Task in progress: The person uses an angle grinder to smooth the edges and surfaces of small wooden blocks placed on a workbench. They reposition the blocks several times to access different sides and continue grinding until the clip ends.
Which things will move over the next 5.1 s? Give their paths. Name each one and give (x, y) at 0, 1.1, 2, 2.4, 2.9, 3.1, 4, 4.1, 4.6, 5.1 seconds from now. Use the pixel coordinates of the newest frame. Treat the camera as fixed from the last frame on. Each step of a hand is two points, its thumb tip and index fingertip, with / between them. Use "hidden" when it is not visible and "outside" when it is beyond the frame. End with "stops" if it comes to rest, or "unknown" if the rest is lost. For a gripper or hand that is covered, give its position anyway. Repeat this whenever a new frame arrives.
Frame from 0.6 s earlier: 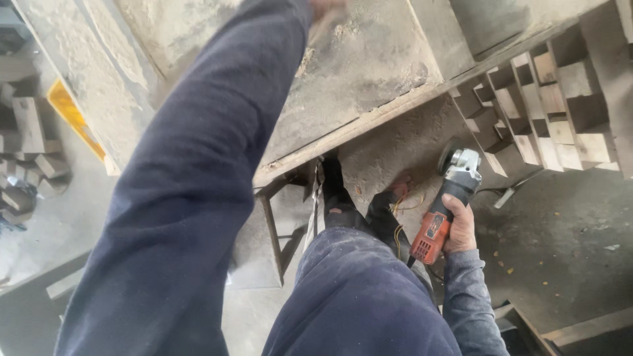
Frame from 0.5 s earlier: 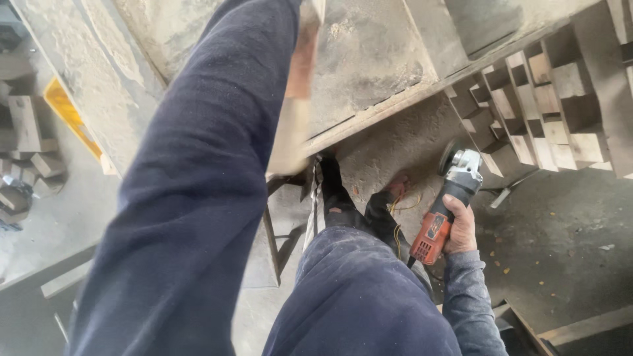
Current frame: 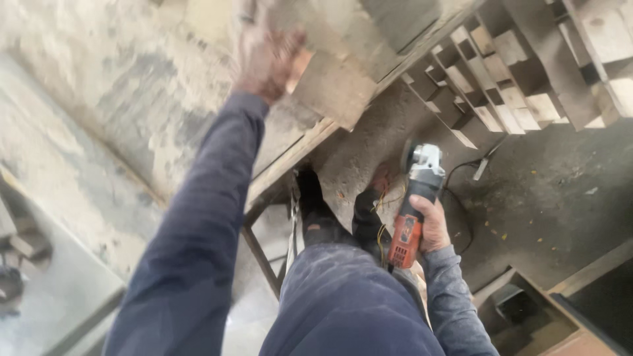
orange and black angle grinder: (416, 203) (400, 202) (410, 179) (411, 180) (412, 189) (410, 189) (390, 200) (384, 210) (384, 211) (391, 207)
wooden plank with three attached blocks: (226, 28) (288, 63) (287, 51) (287, 52) (285, 50) (288, 52) (304, 55) (299, 64) (303, 69) (305, 67)
left hand: (303, 34)/(278, 10) (374, 62)/(357, 74) (367, 63)/(356, 80) (369, 62)/(358, 78) (369, 62)/(358, 75) (372, 58)/(361, 71) (365, 59)/(355, 73) stops
right hand: (415, 200)/(410, 195) (399, 195)/(394, 185) (409, 185)/(401, 174) (410, 180)/(404, 170) (411, 187)/(404, 173) (409, 191)/(403, 177) (387, 206)/(386, 189) (382, 210)/(380, 194) (383, 213)/(382, 193) (387, 208)/(388, 187)

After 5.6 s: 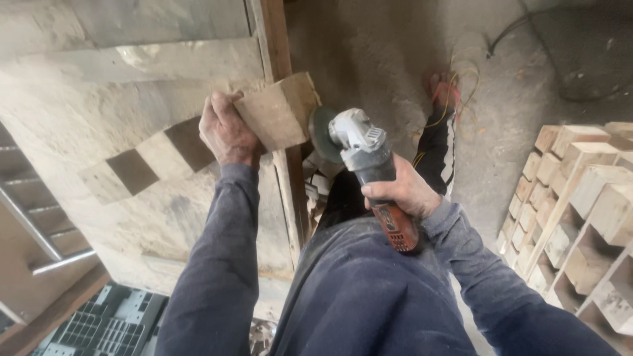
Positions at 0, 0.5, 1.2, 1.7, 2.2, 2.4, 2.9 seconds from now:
orange and black angle grinder: (374, 178) (379, 168) (376, 120) (377, 136) (383, 141) (379, 120) (383, 161)
wooden plank with three attached blocks: (182, 149) (184, 146) (175, 141) (174, 145) (171, 147) (173, 152) (170, 155)
left hand: (216, 96)/(239, 101) (214, 89)/(240, 96) (210, 85)/(234, 91) (212, 91)/(237, 98) (214, 88)/(235, 95) (214, 89)/(234, 95) (215, 83)/(232, 94)
right hand: (368, 189)/(364, 165) (370, 172)/(368, 157) (370, 133)/(366, 116) (371, 150)/(369, 136) (375, 139)/(367, 128) (375, 127)/(372, 122) (380, 172)/(377, 165)

